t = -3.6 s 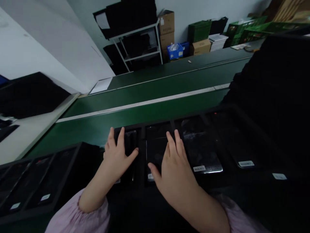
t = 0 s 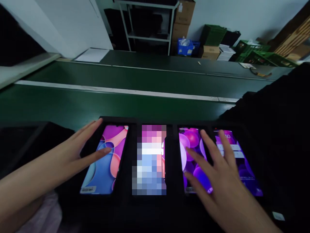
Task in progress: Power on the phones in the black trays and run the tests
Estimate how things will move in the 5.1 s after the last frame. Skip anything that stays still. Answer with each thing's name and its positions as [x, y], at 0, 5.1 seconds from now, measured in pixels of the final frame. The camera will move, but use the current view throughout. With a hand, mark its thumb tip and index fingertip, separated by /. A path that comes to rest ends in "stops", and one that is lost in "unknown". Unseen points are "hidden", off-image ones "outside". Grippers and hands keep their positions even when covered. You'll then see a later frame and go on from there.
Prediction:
right hand: [187, 175]/[180, 153] [157, 191]/[148, 181]

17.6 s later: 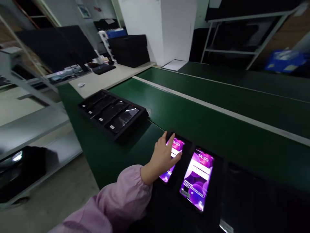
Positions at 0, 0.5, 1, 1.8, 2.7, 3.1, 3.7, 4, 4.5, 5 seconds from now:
left hand: [179, 152]/[172, 134] [178, 146]/[171, 135] [178, 150]/[168, 131] [168, 142]/[164, 129] [172, 150]/[172, 134] [167, 167]/[166, 133] [160, 164]/[165, 134] [164, 166]/[168, 135] [165, 164]/[168, 136] [171, 165]/[171, 137]

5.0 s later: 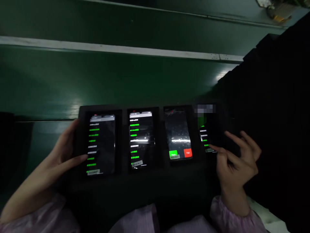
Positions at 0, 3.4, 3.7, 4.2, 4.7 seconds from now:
left hand: [93, 151]/[79, 118] [125, 130]/[93, 109] [125, 124]/[96, 101] [123, 124]/[99, 102] [124, 121]/[99, 101]

